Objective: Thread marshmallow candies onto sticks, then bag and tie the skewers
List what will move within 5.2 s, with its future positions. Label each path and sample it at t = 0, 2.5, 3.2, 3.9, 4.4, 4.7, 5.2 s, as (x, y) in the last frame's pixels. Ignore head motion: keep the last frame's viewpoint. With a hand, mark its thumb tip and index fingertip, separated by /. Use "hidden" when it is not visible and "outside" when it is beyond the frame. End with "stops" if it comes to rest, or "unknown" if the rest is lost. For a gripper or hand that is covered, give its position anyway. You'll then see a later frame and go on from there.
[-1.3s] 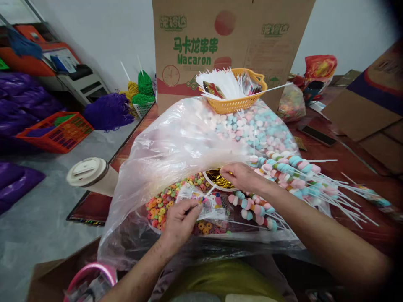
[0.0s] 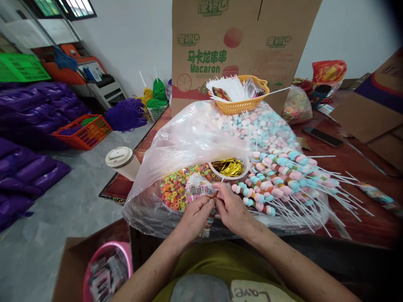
bagged marshmallow skewer: (211, 213) (340, 296) hidden hidden hidden hidden hidden
pastel marshmallow skewer: hidden hidden hidden (270, 192) (259, 202) (251, 209) (243, 216)
clear printed candy bag: hidden (218, 192) (228, 207) (220, 198) (216, 203) (224, 210) (230, 219)
left hand: (214, 202)/(217, 207) (219, 187)/(220, 189) (229, 213)/(219, 220) (210, 205)/(214, 200) (211, 204)/(214, 201) (226, 217)/(226, 201) (244, 252)/(234, 235)

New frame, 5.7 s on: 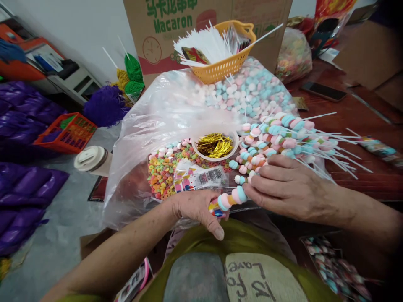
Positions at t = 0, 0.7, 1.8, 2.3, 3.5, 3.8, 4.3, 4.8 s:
pastel marshmallow skewer: (228, 200) (229, 200) (226, 198) (229, 197) (212, 198) (208, 206) (201, 212) (189, 226)
clear printed candy bag: (214, 208) (219, 203) (209, 204) (213, 201) (211, 198) (208, 206) (201, 212) (189, 226)
left hand: (225, 243)/(225, 220) (232, 209)/(239, 171) (222, 233)/(212, 218) (224, 222)/(216, 210) (217, 218)/(217, 197) (230, 208)/(225, 208) (215, 202)/(219, 210) unknown
right hand: (257, 193)/(245, 196) (248, 200)/(245, 204) (264, 193)/(251, 193) (267, 195)/(256, 194) (244, 187)/(229, 187) (224, 185)/(212, 165) (213, 191)/(215, 197) (219, 205)/(203, 203)

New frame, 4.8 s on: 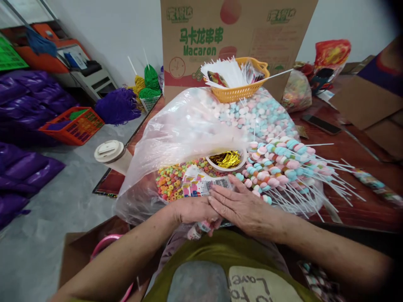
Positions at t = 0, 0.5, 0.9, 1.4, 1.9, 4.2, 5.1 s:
pastel marshmallow skewer: (201, 227) (227, 211) (197, 202) (207, 211) (207, 222) (334, 285) hidden
clear printed candy bag: (201, 227) (227, 211) (197, 202) (207, 211) (207, 222) (334, 285) hidden
gold twist tie: hidden hidden (221, 159) (208, 191) (211, 204) hidden hidden
right hand: (231, 211)/(215, 207) (225, 193)/(229, 205) (226, 161)/(227, 166) (213, 194)/(223, 206) (211, 208)/(214, 214) (329, 249)/(325, 240) (224, 194)/(218, 194)

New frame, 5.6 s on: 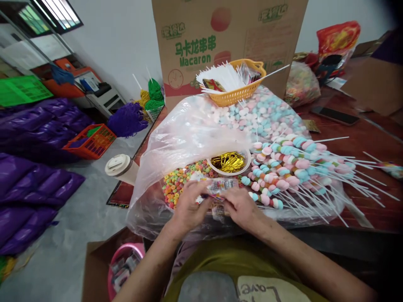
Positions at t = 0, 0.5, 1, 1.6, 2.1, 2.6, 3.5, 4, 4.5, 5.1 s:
pastel marshmallow skewer: hidden hidden hidden hidden (288, 174) (257, 205) (237, 211) (230, 209) (227, 213) (235, 218)
clear printed candy bag: (214, 199) (214, 189) (221, 195) (223, 201) (221, 201) (227, 206) (229, 211) (217, 210) (222, 214) (225, 222)
left hand: (208, 197)/(209, 185) (212, 185)/(211, 191) (227, 202)/(223, 202) (221, 204)/(220, 211) (214, 202)/(219, 205) (226, 210)/(224, 206) (252, 234)/(250, 197) (226, 233)/(224, 223) (236, 241)/(227, 222) (227, 243)/(229, 232)
right hand: (225, 201)/(219, 198) (221, 187)/(222, 187) (231, 196)/(233, 202) (241, 189)/(248, 204) (303, 196)/(291, 190) (309, 208)/(284, 202) (263, 207)/(266, 215) (272, 201)/(268, 204) (260, 207)/(257, 213) (281, 206)/(270, 208)

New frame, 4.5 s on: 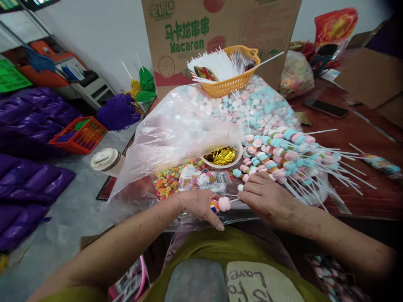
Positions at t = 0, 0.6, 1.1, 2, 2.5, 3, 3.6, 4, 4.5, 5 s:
pastel marshmallow skewer: (216, 205) (222, 209) (220, 192) (216, 192) (216, 192) (217, 197) (214, 212) (208, 212) (209, 207) (216, 201)
clear printed candy bag: (212, 206) (213, 213) (213, 192) (213, 192) (216, 191) (217, 197) (214, 212) (208, 212) (209, 207) (216, 201)
left hand: (224, 231)/(216, 213) (213, 234)/(216, 223) (220, 199)/(211, 190) (202, 194)/(203, 191) (220, 200)/(210, 190) (232, 216)/(223, 202) (222, 208)/(220, 216) (213, 196)/(216, 204) (219, 194)/(220, 205) (209, 203)/(211, 203)
right hand: (247, 198)/(244, 204) (266, 196)/(256, 199) (264, 192)/(261, 198) (256, 192)/(259, 200) (252, 190)/(252, 194) (242, 195)/(244, 202) (241, 190)/(223, 179) (223, 190)/(220, 182) (225, 181)/(222, 184) (221, 203)/(222, 213)

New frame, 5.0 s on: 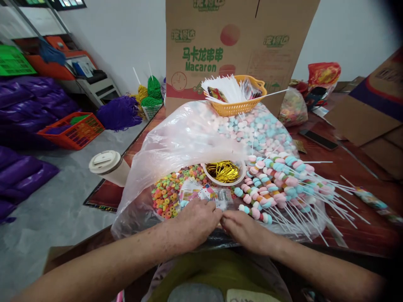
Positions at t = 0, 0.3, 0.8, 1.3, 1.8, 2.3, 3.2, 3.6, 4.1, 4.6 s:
pastel marshmallow skewer: (219, 221) (196, 203) (202, 219) (203, 228) (206, 235) (204, 251) (214, 209) (205, 224) (221, 236) outside
clear printed candy bag: (219, 221) (196, 203) (202, 219) (203, 228) (206, 235) (204, 251) (214, 209) (205, 224) (221, 236) outside
gold twist tie: hidden (225, 169) (230, 174) (211, 206) (213, 217) (215, 225) hidden hidden hidden hidden
left hand: (212, 223)/(213, 223) (205, 204)/(206, 211) (212, 201)/(210, 207) (210, 208)/(208, 211) (213, 217)/(212, 233) (213, 230)/(218, 221) (195, 219)/(214, 230) (205, 225)/(207, 230) (256, 251)/(252, 253) (200, 188)/(200, 188)
right hand: (225, 225)/(225, 236) (228, 173)/(228, 179) (237, 174)/(234, 179) (215, 208)/(219, 218) (212, 217)/(219, 227) (212, 235)/(214, 247) (197, 231)/(210, 248) (206, 226)/(215, 238) (268, 257)/(264, 264) outside/(331, 295)

